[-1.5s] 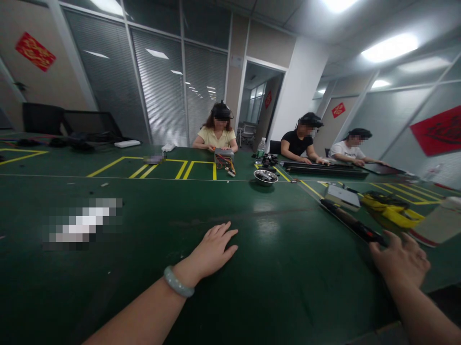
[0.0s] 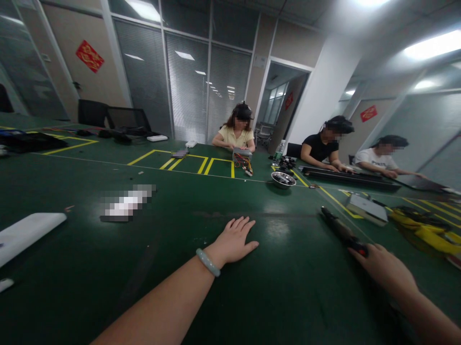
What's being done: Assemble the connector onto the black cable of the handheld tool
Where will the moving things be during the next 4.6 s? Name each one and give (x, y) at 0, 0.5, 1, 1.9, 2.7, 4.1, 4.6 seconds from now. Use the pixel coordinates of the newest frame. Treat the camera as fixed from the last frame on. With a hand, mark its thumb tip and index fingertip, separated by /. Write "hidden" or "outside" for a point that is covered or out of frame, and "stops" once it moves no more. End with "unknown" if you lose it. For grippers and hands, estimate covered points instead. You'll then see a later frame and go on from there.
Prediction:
black handheld tool with cable: (344, 231) (274, 243) (223, 231) (224, 228) stops
left hand: (260, 243)/(257, 222) (269, 244)/(272, 224) (252, 222)/(250, 216) (263, 244)/(267, 229) (262, 242)/(266, 230) (265, 238)/(263, 229) (266, 238)/(264, 227)
right hand: (351, 248)/(361, 255) (287, 263)/(285, 243) (246, 254)/(242, 226) (310, 241)/(311, 227) (311, 296)/(300, 278) (268, 227)/(270, 231) (271, 230)/(272, 234)

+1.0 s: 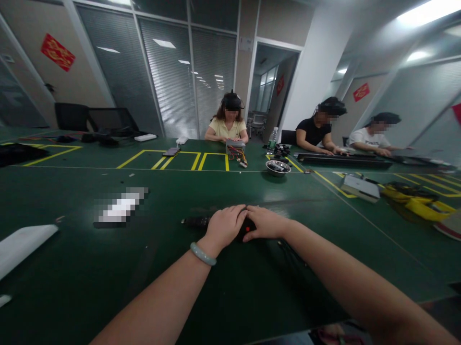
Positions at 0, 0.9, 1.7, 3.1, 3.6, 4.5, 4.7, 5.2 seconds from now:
left hand: (247, 212)/(246, 207) (260, 232)/(263, 218) (259, 230)/(263, 218) (261, 226)/(259, 218) (262, 226)/(260, 217) (261, 227)/(262, 219) (261, 230)/(263, 223) (263, 233)/(264, 225)
right hand: (244, 244)/(238, 217) (306, 225)/(306, 211) (307, 275)/(297, 260) (264, 215)/(266, 219) (267, 218)/(269, 222) (269, 227)/(271, 229) (270, 229)/(271, 230) (270, 235)/(271, 236)

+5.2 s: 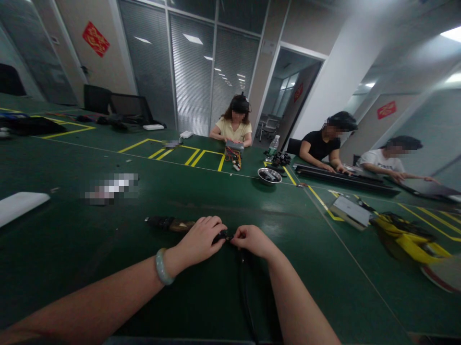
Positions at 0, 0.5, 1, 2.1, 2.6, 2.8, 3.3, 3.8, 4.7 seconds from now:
black handheld tool with cable: (187, 228) (185, 227) (185, 228) (187, 227) (188, 226) (187, 226) (186, 226) (183, 239) (187, 227)
left hand: (224, 239)/(227, 232) (228, 238)/(227, 235) (229, 236)/(227, 233) (226, 237)/(227, 232) (227, 234)/(230, 233) (229, 233)/(230, 232) (228, 236)/(228, 233) (218, 259)/(226, 242) (208, 239)/(211, 222)
right hand: (233, 242)/(235, 243) (234, 242)/(235, 243) (234, 241)/(236, 242) (232, 238)/(237, 240) (233, 237)/(236, 239) (233, 237)/(236, 239) (234, 237)/(236, 238) (235, 252)/(235, 251) (235, 243)/(237, 243)

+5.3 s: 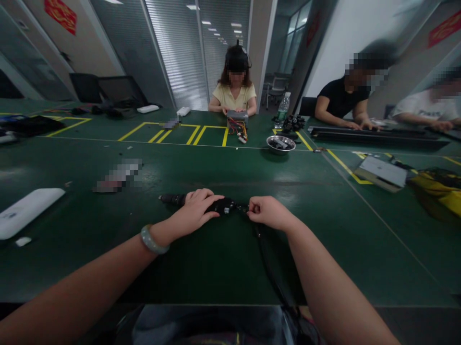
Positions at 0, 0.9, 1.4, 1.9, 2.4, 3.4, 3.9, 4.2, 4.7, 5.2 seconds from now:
left hand: (218, 213)/(224, 198) (242, 203)/(240, 199) (241, 204)/(241, 201) stops
right hand: (251, 215)/(253, 215) (252, 193)/(254, 196) (251, 207)/(251, 207) (248, 208)/(248, 208) (249, 209)/(249, 208) (248, 206)/(248, 206) stops

